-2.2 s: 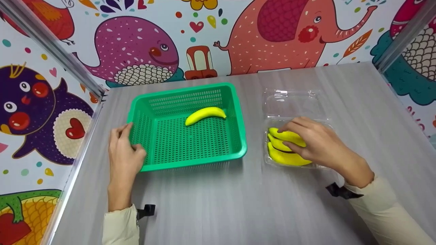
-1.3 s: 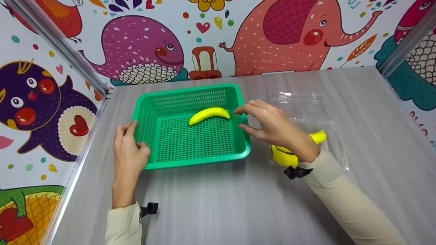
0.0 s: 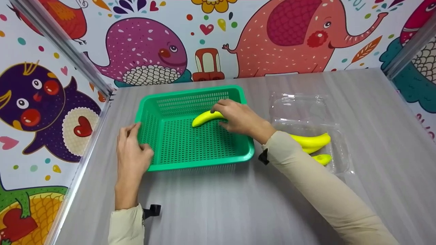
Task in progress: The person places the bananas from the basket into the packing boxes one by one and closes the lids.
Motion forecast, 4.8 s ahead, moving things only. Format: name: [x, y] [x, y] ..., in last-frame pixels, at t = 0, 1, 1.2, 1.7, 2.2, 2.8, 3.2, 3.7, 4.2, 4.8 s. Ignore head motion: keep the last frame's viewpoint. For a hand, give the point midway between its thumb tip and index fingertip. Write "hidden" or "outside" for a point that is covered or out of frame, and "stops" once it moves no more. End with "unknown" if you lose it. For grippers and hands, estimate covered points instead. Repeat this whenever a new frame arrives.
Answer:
yellow banana: [211, 116] [211, 117] [213, 121] [214, 123] [214, 122] [208, 113] [212, 107] [226, 104] [243, 111] [266, 122]
right hand: [215, 122] [218, 120] [220, 122] [219, 121] [217, 120] [215, 113] [220, 108] [235, 108] [251, 115] [276, 128]

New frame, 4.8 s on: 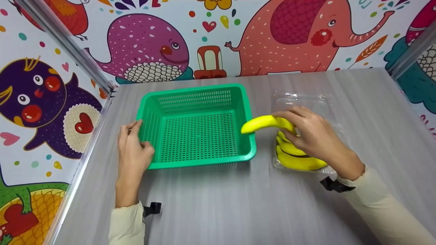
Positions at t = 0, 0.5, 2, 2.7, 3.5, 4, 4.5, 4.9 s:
yellow banana: [268, 121] [282, 127] [304, 152] stops
left hand: [142, 134] [141, 133] [141, 133] [141, 133] [163, 123] [216, 116] [255, 108] [270, 103]
right hand: [278, 127] [293, 135] [316, 161] [320, 155] [335, 128] [335, 117] [335, 113] [337, 114]

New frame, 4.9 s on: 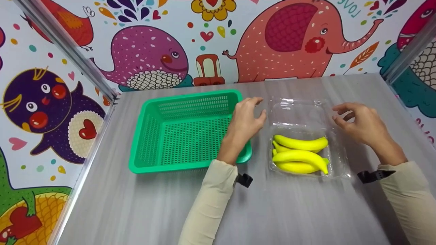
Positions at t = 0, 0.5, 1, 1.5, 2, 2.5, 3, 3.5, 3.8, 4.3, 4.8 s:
clear plastic clamshell box: [304, 137] [304, 137] [304, 137] [304, 133] [307, 129] [308, 128] [309, 130] [309, 136] [311, 142] [311, 148] [309, 150]
left hand: [265, 108] [275, 112] [274, 119] [273, 116] [273, 117] [274, 115] [276, 108] [277, 110] [276, 114] [275, 129] [275, 144]
right hand: [331, 118] [331, 121] [332, 122] [335, 118] [343, 112] [347, 112] [352, 115] [355, 122] [357, 128] [358, 136] [356, 146]

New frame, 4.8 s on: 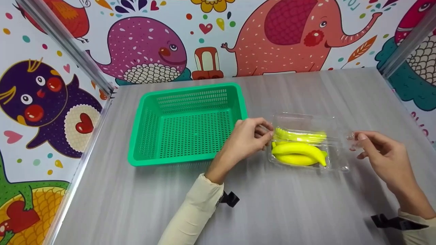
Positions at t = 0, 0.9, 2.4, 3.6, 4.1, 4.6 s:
left hand: [274, 136] [269, 148] stops
right hand: [354, 138] [347, 148] [346, 153] stops

